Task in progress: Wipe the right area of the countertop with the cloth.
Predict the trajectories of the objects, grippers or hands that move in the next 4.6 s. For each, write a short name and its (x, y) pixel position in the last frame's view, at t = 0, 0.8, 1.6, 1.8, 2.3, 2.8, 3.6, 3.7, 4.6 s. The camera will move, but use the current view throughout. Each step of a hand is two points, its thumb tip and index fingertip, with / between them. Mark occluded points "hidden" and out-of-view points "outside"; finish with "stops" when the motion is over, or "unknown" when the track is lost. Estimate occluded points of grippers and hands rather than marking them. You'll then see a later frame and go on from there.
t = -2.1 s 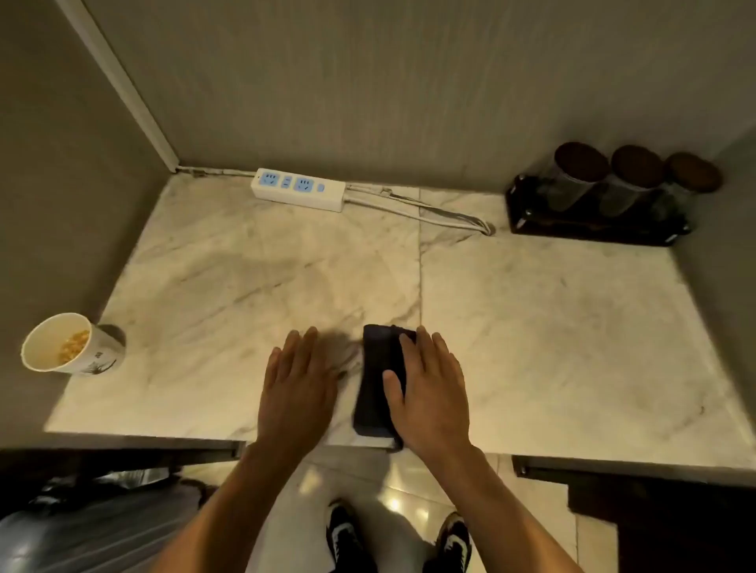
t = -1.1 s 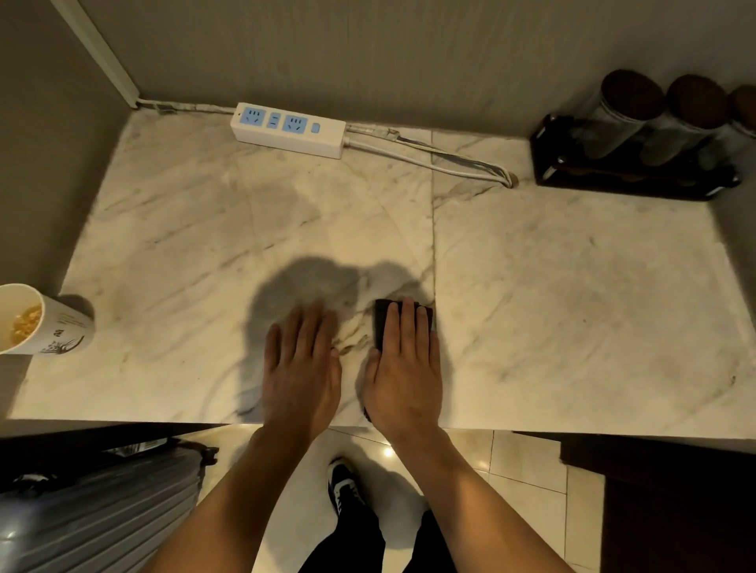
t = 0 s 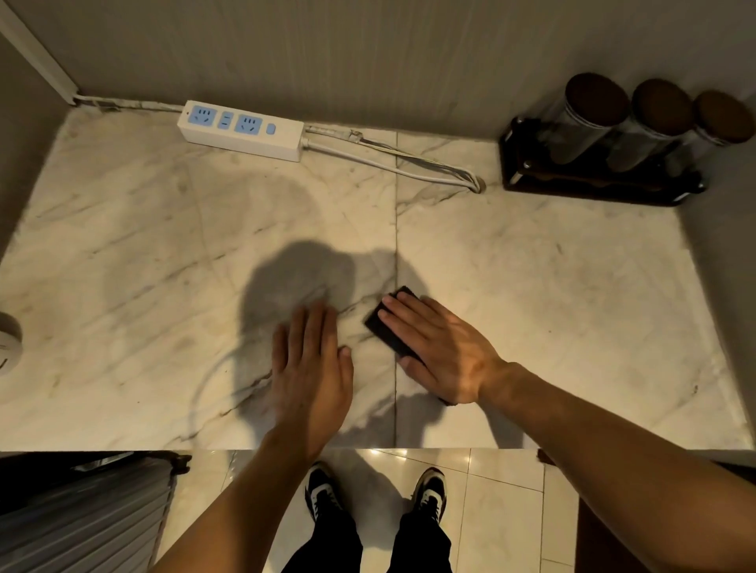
dark folded cloth: (421, 343) (431, 251) (454, 249) (459, 266) (469, 324) (473, 375) (500, 379) (503, 369) (506, 289)
left hand: (342, 345)/(325, 311) (385, 337)/(362, 305) (384, 339)/(363, 304) (384, 339)/(362, 304) (384, 342)/(362, 304) (385, 340)/(363, 303) (421, 325)/(393, 285) (422, 326)/(394, 287) (422, 327)/(393, 293)
right hand: (401, 353)/(387, 306) (407, 251)/(402, 208) (441, 230)/(475, 207) (448, 245)/(484, 223) (457, 299)/(496, 277) (459, 352)/(497, 323) (478, 387)/(469, 336) (481, 379)/(469, 329) (484, 296)/(470, 253)

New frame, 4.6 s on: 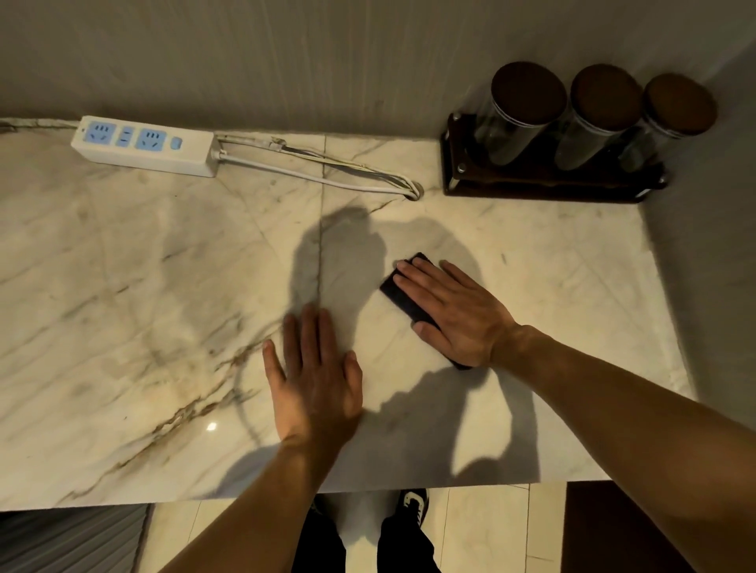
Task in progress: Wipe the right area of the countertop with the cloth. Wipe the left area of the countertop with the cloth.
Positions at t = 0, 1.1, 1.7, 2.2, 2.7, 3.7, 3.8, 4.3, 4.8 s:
dark folded cloth: (438, 308) (462, 278) (479, 359) (481, 417) (505, 426) (511, 326) (511, 318) (506, 267) (517, 255)
left hand: (345, 355)/(316, 319) (344, 357)/(314, 319) (347, 355)/(317, 315) (343, 352)/(319, 311) (425, 362)/(399, 321) stops
right hand: (415, 317)/(401, 270) (445, 257)/(480, 229) (465, 335)/(509, 309) (465, 392)/(508, 361) (479, 427)/(482, 371) (489, 337)/(474, 287) (487, 327)/(473, 279) (482, 267)/(481, 221) (502, 235)/(527, 204)

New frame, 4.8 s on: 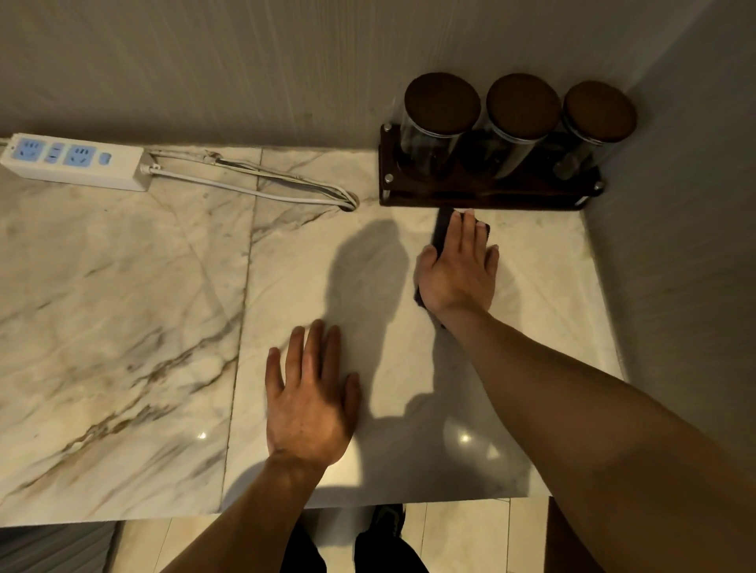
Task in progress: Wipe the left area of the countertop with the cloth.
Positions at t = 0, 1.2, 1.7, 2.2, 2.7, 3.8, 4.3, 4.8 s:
dark folded cloth: (452, 266) (480, 390) (487, 446) (516, 443) (526, 380) (534, 265) (554, 282) (564, 350)
left hand: (350, 375)/(328, 333) (351, 374)/(327, 332) (345, 373)/(338, 342) (412, 383)/(394, 348) (418, 382)/(397, 344) stops
right hand: (435, 246)/(462, 214) (470, 367)/(515, 344) (470, 415)/(514, 382) (487, 437)/(492, 379) (500, 389)/(487, 335) (513, 252)/(529, 214) (539, 260)/(584, 241) (555, 329)/(602, 309)

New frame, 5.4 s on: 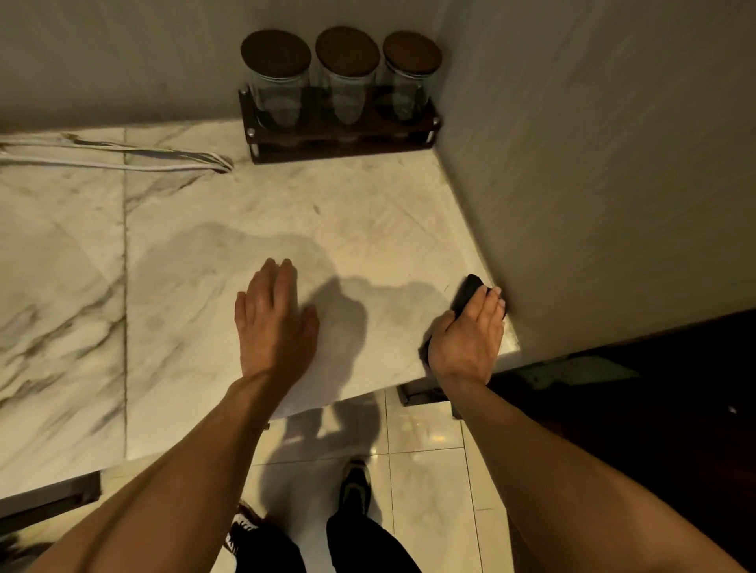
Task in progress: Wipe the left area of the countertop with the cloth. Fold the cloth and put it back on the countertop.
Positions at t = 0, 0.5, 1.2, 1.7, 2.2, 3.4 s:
dark folded cloth: (462, 332) (474, 358) (442, 442) (324, 469) (130, 442) (52, 378)
left hand: (305, 307)/(286, 267) (312, 345)/(292, 295) (401, 355)/(392, 344) (272, 429)/(284, 422) (45, 457)/(75, 444) (27, 420)/(12, 421)
right hand: (453, 312)/(489, 287) (471, 345)/(498, 316) (446, 404)/(403, 410) (365, 396)/(307, 431) (183, 425)/(179, 404) (64, 300)/(84, 292)

